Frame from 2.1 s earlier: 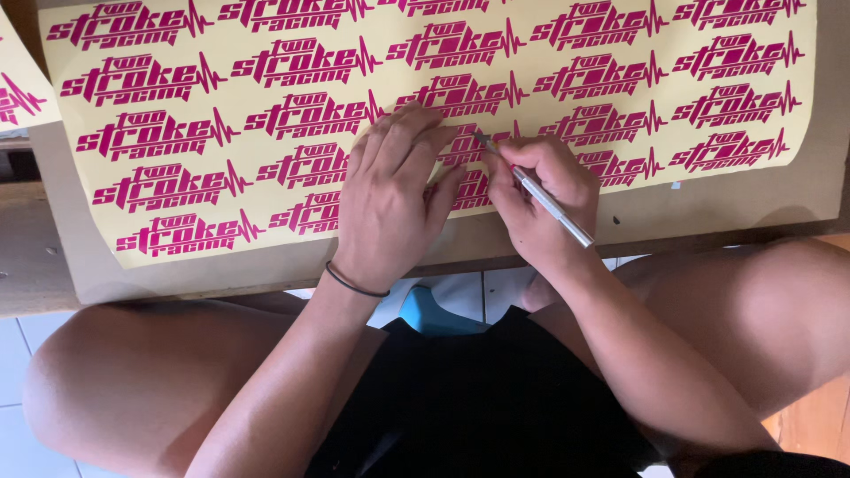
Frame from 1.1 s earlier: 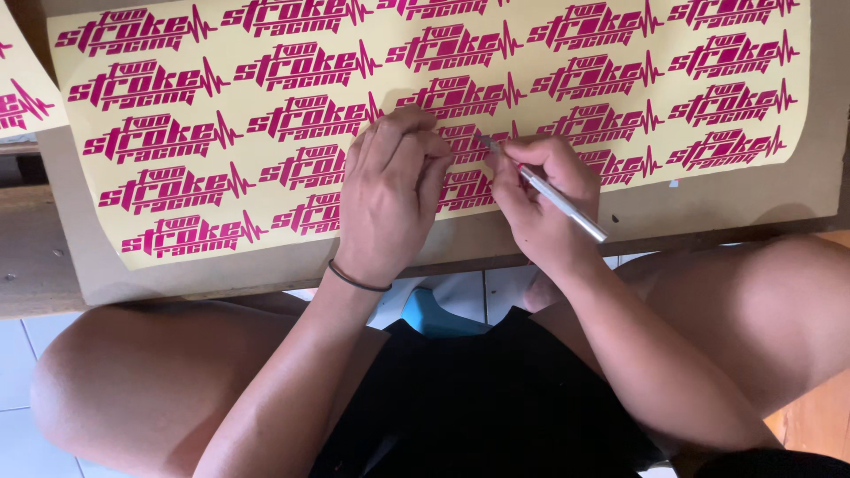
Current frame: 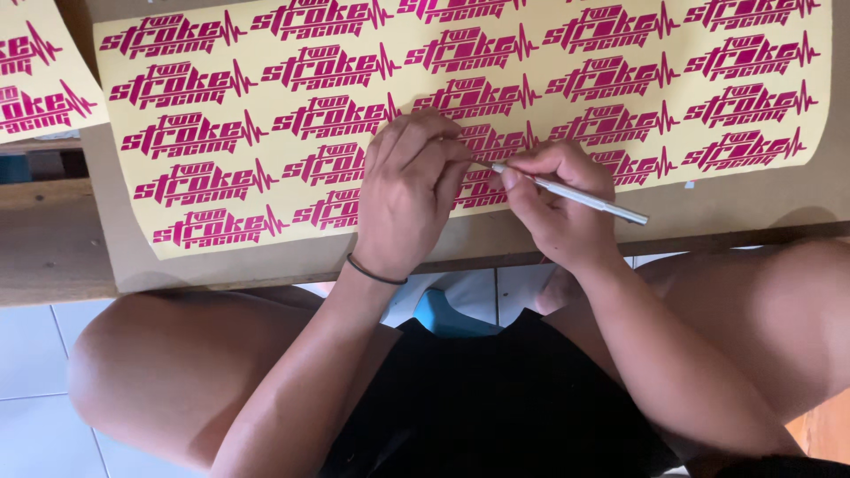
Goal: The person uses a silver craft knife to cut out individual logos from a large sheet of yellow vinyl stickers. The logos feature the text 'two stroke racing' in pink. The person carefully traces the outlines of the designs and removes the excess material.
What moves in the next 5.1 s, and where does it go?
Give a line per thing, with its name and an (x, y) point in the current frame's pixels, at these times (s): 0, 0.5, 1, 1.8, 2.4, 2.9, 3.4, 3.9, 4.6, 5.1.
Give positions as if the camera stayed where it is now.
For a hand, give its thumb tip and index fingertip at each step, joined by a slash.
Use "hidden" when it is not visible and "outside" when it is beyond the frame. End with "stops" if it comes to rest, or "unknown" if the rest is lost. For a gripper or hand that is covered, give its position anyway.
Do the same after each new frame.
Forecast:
silver craft knife: (564, 193) (600, 218) (540, 261) (537, 259) (651, 211) (592, 233) (585, 234) (594, 236) (633, 199) (584, 188)
left hand: (468, 156)/(464, 155) (411, 142)/(414, 142) (449, 220)/(451, 211) (455, 218)/(461, 212) (484, 185)/(479, 194) (514, 187)/(510, 172) (510, 188)/(509, 169) (512, 186)/(502, 186) (469, 159)/(465, 160) (510, 131)/(507, 137)
right hand: (511, 172)/(512, 171) (546, 188)/(549, 171) (491, 237)/(496, 229) (489, 229)/(490, 228) (588, 176)/(599, 160) (543, 199)/(551, 195) (541, 195)/(546, 195) (540, 211)/(544, 209) (582, 165)/(595, 147) (533, 156)/(545, 154)

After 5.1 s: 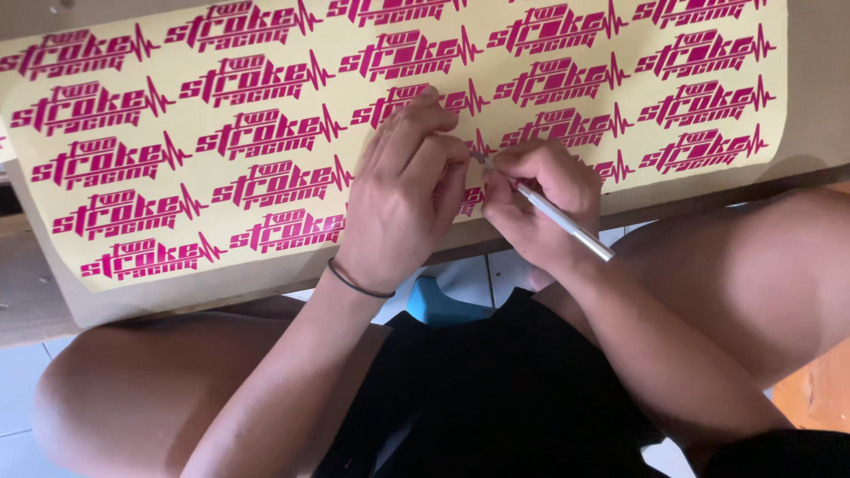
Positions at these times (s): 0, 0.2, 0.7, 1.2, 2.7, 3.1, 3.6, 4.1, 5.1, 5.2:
silver craft knife: (545, 206) (542, 207) (537, 211) (581, 178) (544, 138) (495, 167) (491, 167) (504, 161) (497, 152) (497, 152)
left hand: (462, 150)/(458, 157) (460, 156)/(455, 153) (462, 150)/(467, 141) (447, 144)/(447, 144) (419, 85)/(419, 83) (396, 104)/(397, 97) (398, 114)/(407, 106) (409, 115)/(407, 107) (425, 110)/(422, 80) (425, 113)/(422, 80)
right hand: (492, 172)/(503, 171) (494, 169)/(503, 168) (490, 172)/(497, 165) (523, 151)/(533, 142) (491, 108)/(503, 94) (438, 135)/(452, 134) (435, 139)/(449, 133) (451, 142)/(460, 131) (452, 124)/(462, 112) (451, 125)/(460, 109)

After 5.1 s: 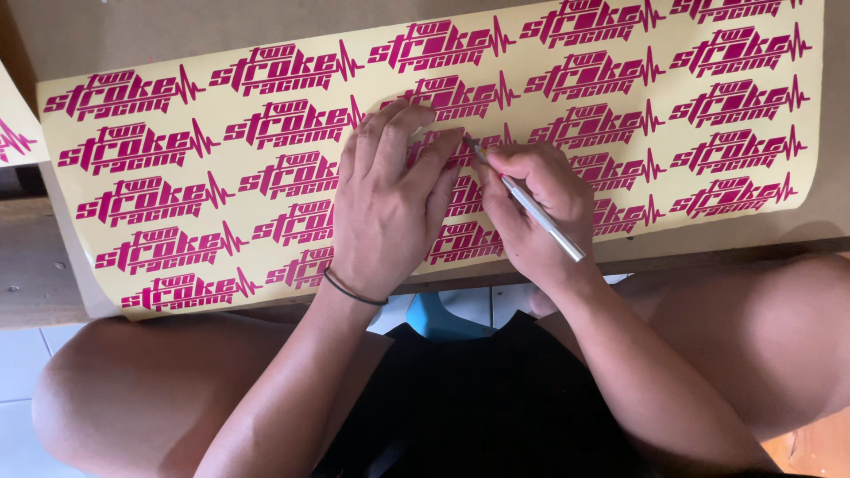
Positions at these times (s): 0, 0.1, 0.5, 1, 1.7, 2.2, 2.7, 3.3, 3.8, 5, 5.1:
silver craft knife: (526, 199) (527, 200) (545, 204) (575, 189) (581, 188) (542, 212) (790, 114) (537, 142) (516, 148) stops
left hand: (458, 160)/(455, 130) (457, 162)/(455, 130) (438, 155)/(435, 158) (356, 164)/(359, 164) (352, 161)/(357, 162) (426, 163)/(423, 163) (415, 167)/(429, 155) (420, 111)/(419, 118) (425, 106)/(417, 88) (417, 115)/(406, 98) (415, 116)/(405, 98)
right hand: (482, 171)/(493, 160) (481, 172)/(491, 158) (491, 179)/(500, 173) (526, 159)/(533, 150) (536, 160)/(538, 149) (489, 186)/(496, 171) (706, 49)/(707, 34) (484, 123)/(483, 112) (461, 118)/(469, 112) (457, 137)/(467, 126) (457, 135)/(466, 124)

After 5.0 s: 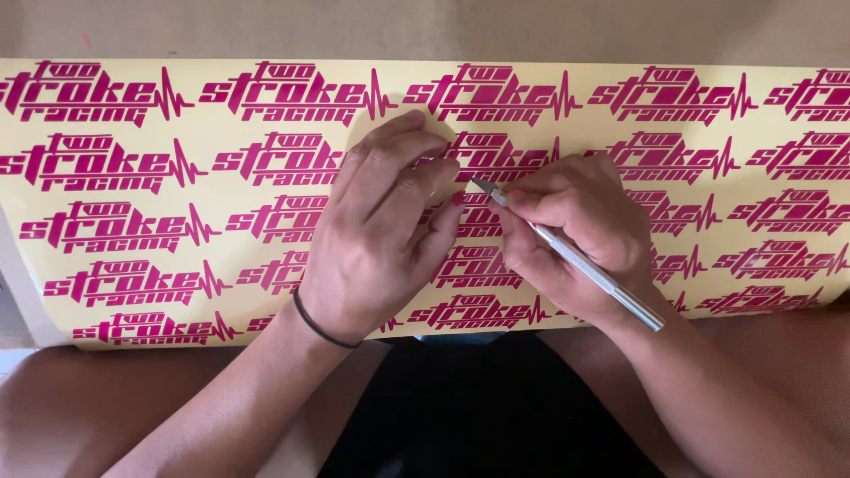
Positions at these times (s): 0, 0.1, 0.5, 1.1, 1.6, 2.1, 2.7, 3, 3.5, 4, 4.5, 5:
silver craft knife: (567, 254) (566, 253) (564, 255) (581, 251) (566, 255) (578, 248) (639, 176) (593, 193) (580, 186) (633, 188) (592, 172) (619, 182)
left hand: (460, 189)/(453, 174) (458, 189)/(451, 171) (457, 188)/(455, 170) (453, 185)/(450, 186) (446, 188)/(452, 185) (461, 188)/(460, 185) (471, 110)/(463, 124) (478, 116)/(476, 86) (480, 119)/(478, 95) (492, 111)/(481, 116) (495, 127)/(500, 85) (496, 122)/(490, 106)
right hand: (499, 212)/(514, 209) (498, 211)/(513, 207) (498, 209)/(512, 208) (509, 216)/(526, 215) (498, 215)/(512, 211) (508, 218)/(520, 213) (568, 133)/(595, 110) (532, 149)/(545, 143) (519, 145)/(534, 139) (555, 152)/(558, 138) (540, 130)/(551, 113) (545, 152)/(553, 128)

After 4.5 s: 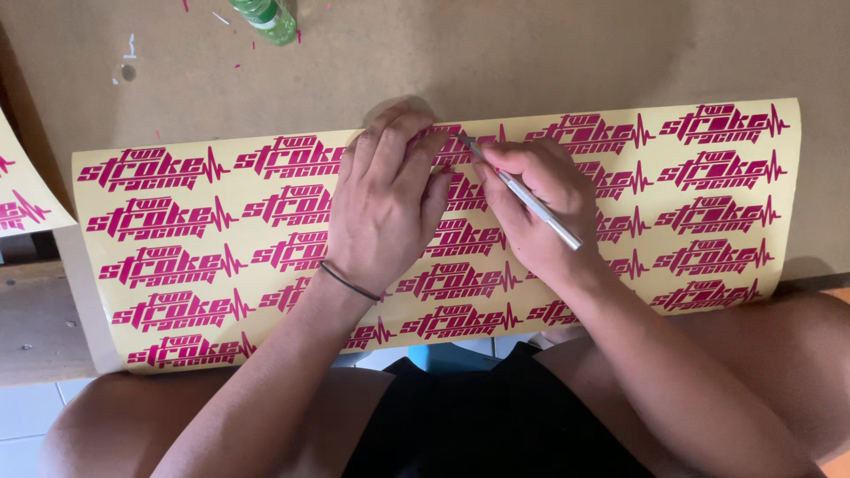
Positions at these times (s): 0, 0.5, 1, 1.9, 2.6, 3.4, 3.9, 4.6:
silver craft knife: (523, 193) (540, 197) (555, 206) (551, 205) (547, 206) (625, 172) (529, 218) (527, 223)
left hand: (446, 167)/(444, 137) (446, 163)/(439, 152) (464, 172)/(476, 144) (463, 174)/(471, 146) (460, 168)/(483, 137) (403, 138)/(400, 140) (435, 173)/(433, 162) (451, 185)/(445, 162)
right hand: (481, 166)/(485, 153) (482, 180)/(487, 163) (509, 170)/(520, 164) (506, 174)/(516, 165) (509, 174)/(516, 164) (564, 141)/(569, 140) (493, 198)/(491, 187) (491, 198)/(492, 193)

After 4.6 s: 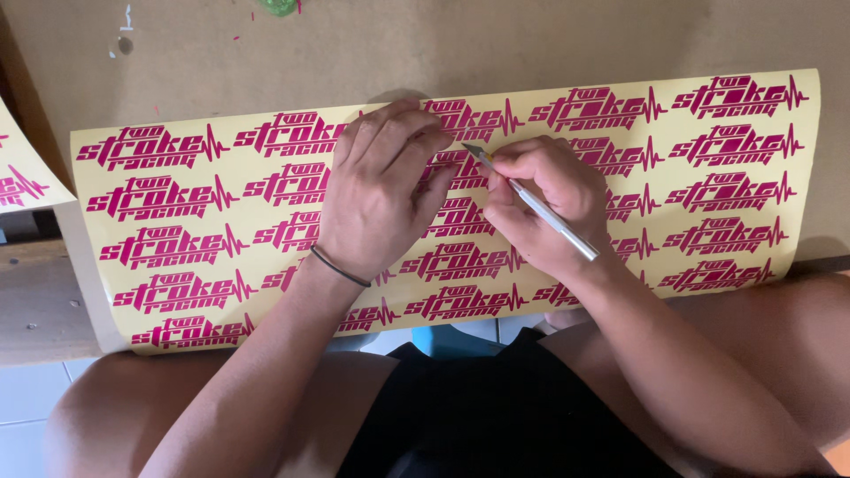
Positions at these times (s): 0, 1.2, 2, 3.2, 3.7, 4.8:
silver craft knife: (533, 202) (575, 194) (525, 222) (546, 236) (510, 233) (573, 241)
left hand: (454, 163)/(448, 139) (421, 144)/(426, 137) (450, 172)/(446, 157) (406, 145)/(405, 147) (430, 199)/(429, 175) (402, 171)/(395, 178)
right hand: (496, 176)/(496, 170) (519, 161)/(529, 139) (482, 187)/(490, 182) (490, 208)/(499, 197) (464, 210)/(474, 204) (514, 214)/(518, 197)

